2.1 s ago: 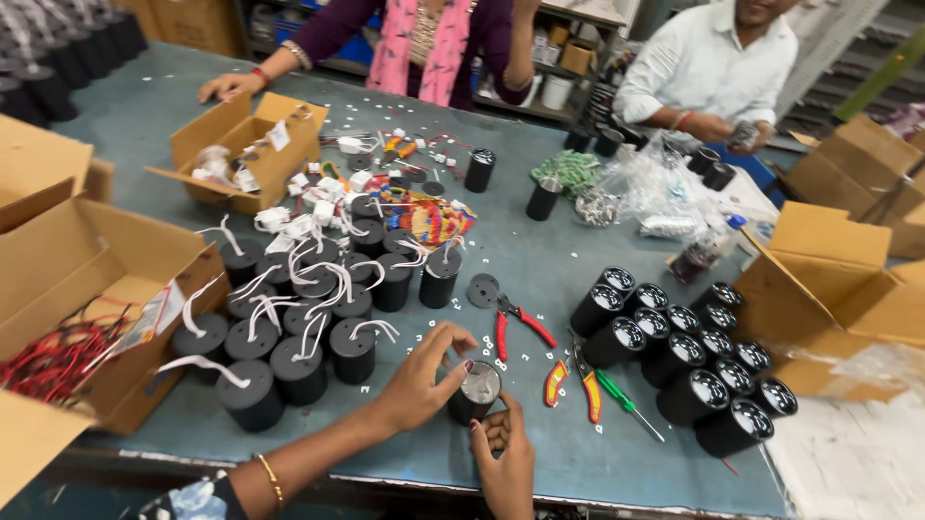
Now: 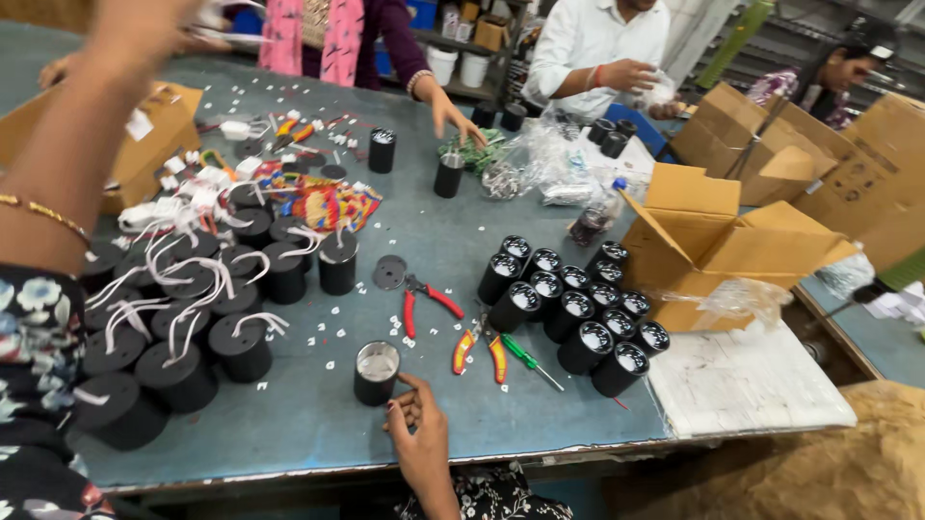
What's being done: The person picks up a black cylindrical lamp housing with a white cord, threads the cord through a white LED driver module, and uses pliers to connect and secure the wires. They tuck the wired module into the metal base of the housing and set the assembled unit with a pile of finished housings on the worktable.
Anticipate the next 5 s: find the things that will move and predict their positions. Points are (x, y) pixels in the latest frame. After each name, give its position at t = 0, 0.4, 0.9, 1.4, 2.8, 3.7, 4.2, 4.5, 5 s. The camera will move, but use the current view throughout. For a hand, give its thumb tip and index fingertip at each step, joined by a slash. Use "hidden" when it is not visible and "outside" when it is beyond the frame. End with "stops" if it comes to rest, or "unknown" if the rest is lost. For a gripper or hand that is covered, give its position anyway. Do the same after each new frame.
white LED driver module with wires and connector: hidden (381, 288) (396, 306) (501, 311) (451, 364) (453, 357) stops
right hand: (392, 406)/(399, 378) (399, 399)/(403, 370) (440, 328)/(438, 308) (491, 317)/(508, 303) (400, 382)/(402, 360) (403, 371)/(408, 354) (399, 368)/(406, 350) (398, 369)/(405, 351) (406, 373)/(413, 357)

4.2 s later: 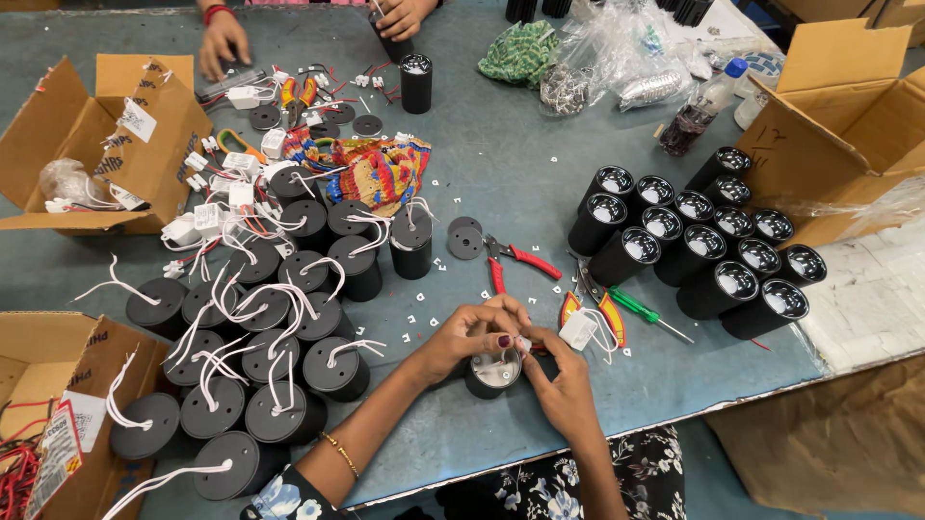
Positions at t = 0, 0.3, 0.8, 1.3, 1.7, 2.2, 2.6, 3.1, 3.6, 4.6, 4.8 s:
white LED driver module with wires and connector: (578, 329) (578, 330) (581, 332) (585, 330) (584, 330) (583, 328) (583, 329) (584, 328) (558, 324) (546, 362) (544, 360)
left hand: (505, 345)/(514, 349) (503, 350)/(516, 345) (516, 365)/(521, 361) (514, 367)/(511, 369) (514, 365)/(508, 367) (514, 366)/(509, 365) (514, 367)/(511, 365) (515, 363)/(512, 363) (515, 356)/(515, 355) (504, 348)/(510, 342) (504, 350)/(506, 345)
right hand: (521, 354)/(523, 332) (521, 356)/(523, 333) (527, 356)/(529, 336) (531, 352)/(531, 334) (529, 353)/(530, 335) (531, 351)/(533, 330) (530, 352)/(532, 330) (531, 353)/(531, 334) (552, 332)/(544, 315) (553, 354)/(549, 330) (546, 358)/(543, 335)

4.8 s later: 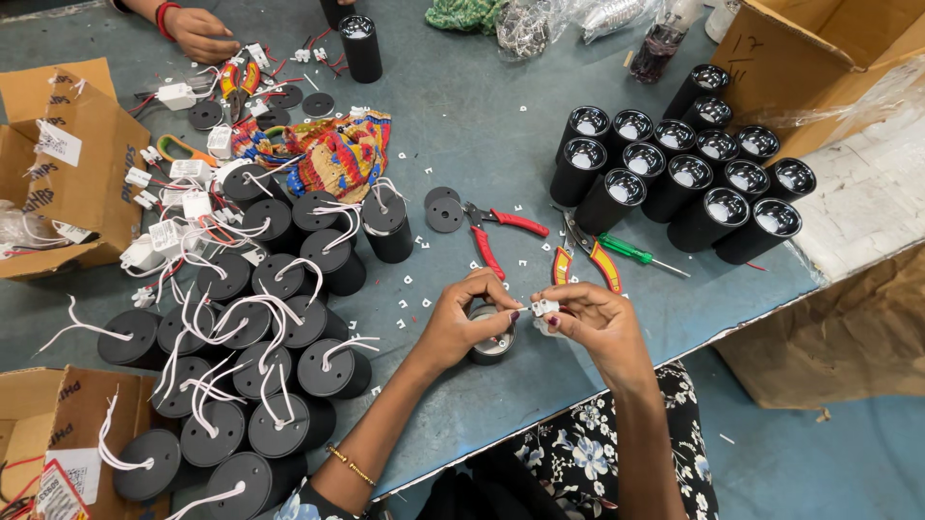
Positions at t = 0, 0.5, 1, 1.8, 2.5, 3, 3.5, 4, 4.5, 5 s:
white LED driver module with wires and connector: (551, 321) (562, 316) (570, 320) (572, 308) (583, 301) (580, 308) (560, 333) stops
left hand: (509, 318)/(511, 313) (508, 322)/(510, 315) (510, 326)/(509, 320) (495, 316)/(503, 313) (512, 351)/(537, 328) (519, 340)/(517, 329) (517, 349)/(534, 334) (515, 352)/(526, 338) (520, 338)/(530, 329) (520, 334)/(533, 324)
right hand: (553, 319)/(546, 296) (551, 327)/(546, 303) (543, 325)/(540, 303) (566, 314)/(566, 304) (554, 324)/(557, 307) (549, 335)/(552, 316) (546, 343)/(548, 325) stops

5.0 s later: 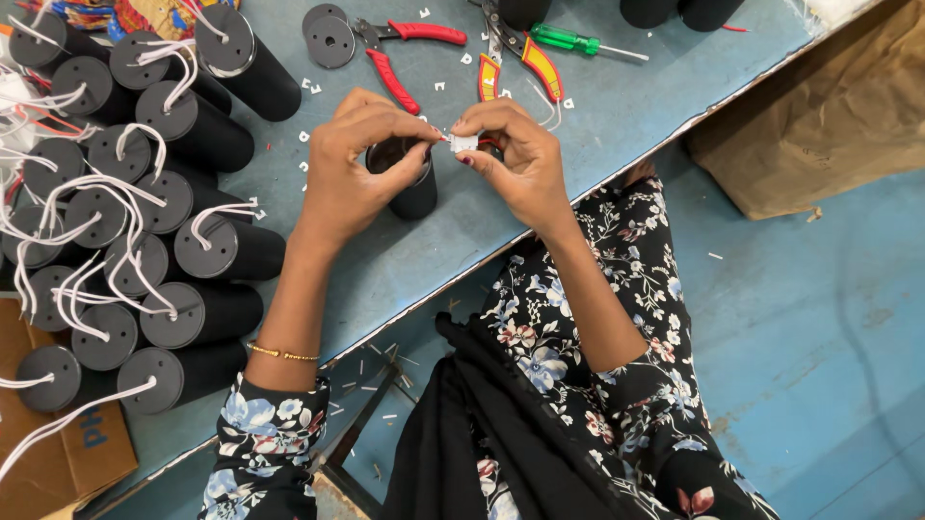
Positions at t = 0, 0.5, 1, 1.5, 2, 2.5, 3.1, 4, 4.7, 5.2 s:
white LED driver module with wires and connector: (473, 140) (471, 138) (494, 102) (498, 93) (499, 90) (494, 93) (496, 102) (469, 134) (490, 129) (490, 131)
left hand: (421, 150)/(430, 132) (422, 146)/(429, 129) (428, 135)/(435, 117) (441, 140)/(445, 123) (441, 141)/(439, 123) (425, 158)/(428, 135) (412, 163)/(411, 139) (405, 131)/(400, 116) (416, 133)/(414, 128) (419, 136)/(416, 129)
right hand: (463, 156)/(461, 131) (463, 153)/(460, 130) (475, 143)/(463, 128) (487, 135)/(477, 118) (483, 137)/(478, 120) (453, 142)/(448, 127) (442, 149)/(440, 125) (456, 164)/(461, 108) (470, 201)/(467, 162) (467, 180)/(459, 143)

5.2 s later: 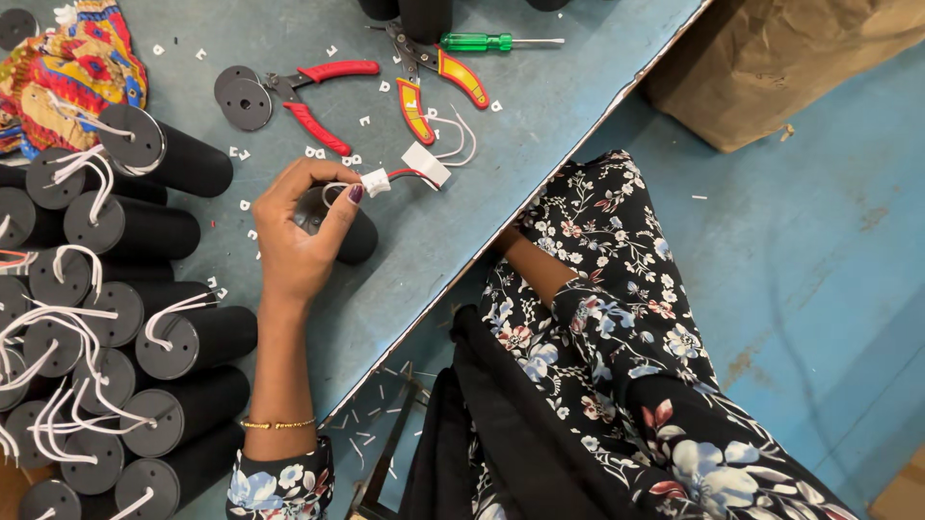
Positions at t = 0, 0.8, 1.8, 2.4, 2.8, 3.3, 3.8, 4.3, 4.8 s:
open black cylindrical lamp housing: (341, 228) (341, 228) (341, 228) (341, 228) (325, 223) stops
white LED driver module with wires and connector: (425, 166) (428, 165) (424, 173) (429, 179) (419, 177) (382, 148) (329, 128) (345, 116) (313, 127)
left hand: (355, 191)/(351, 184) (363, 192)/(356, 185) (351, 189)/(350, 185) (353, 191)/(348, 188) (333, 184)/(334, 184) (275, 157)/(324, 138) (311, 142)/(328, 123) (313, 133)/(322, 125) (316, 139)/(326, 110)
right hand: (425, 206)/(409, 170) (442, 185)/(422, 153) (646, 124)/(660, 134) (434, 213)/(416, 153) (432, 203)/(412, 153) (402, 171)/(377, 123) (366, 156)/(331, 130) (387, 124)/(352, 122) (360, 186)/(315, 169)

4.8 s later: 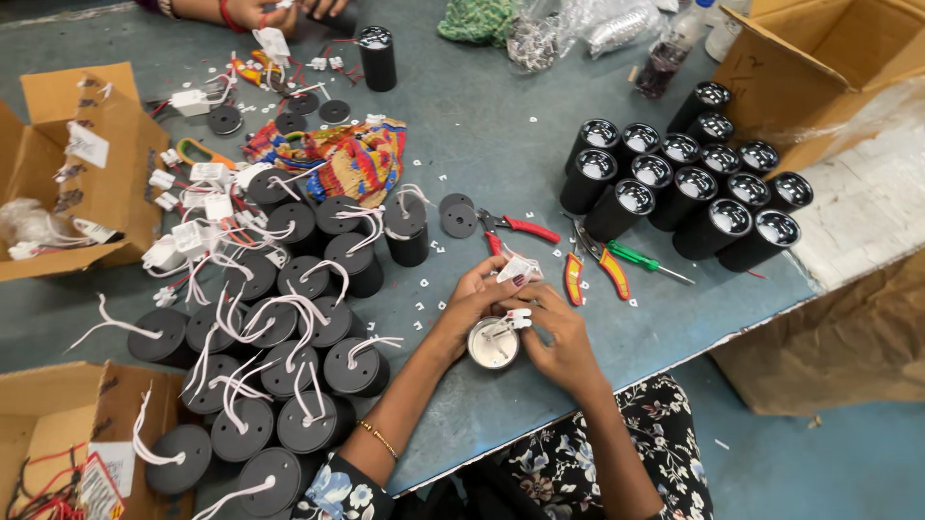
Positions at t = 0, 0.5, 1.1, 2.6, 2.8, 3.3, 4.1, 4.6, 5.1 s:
white LED driver module with wires and connector: (516, 272) (524, 275) (533, 286) (498, 242) (498, 243) (494, 240) (492, 238) (486, 238) (476, 234)
red-handled cutting pliers: (504, 231) (504, 231) (504, 231) (514, 217) (516, 218) (516, 221) (517, 226) (532, 201) (524, 214)
left hand: (515, 280)/(521, 261) (522, 291)/(528, 269) (526, 296)/(540, 278) (496, 254)/(502, 231) (498, 254)/(501, 231) (494, 251)/(498, 229) (492, 251)/(496, 228) (485, 252)/(487, 231) (475, 246)/(475, 227)
right hand: (528, 325)/(509, 300) (550, 292)/(547, 255) (572, 280)/(564, 262) (508, 261)/(501, 204) (514, 261)/(521, 203) (511, 266)/(526, 206) (508, 235)/(524, 211) (530, 219)/(532, 200) (524, 239)/(516, 226)

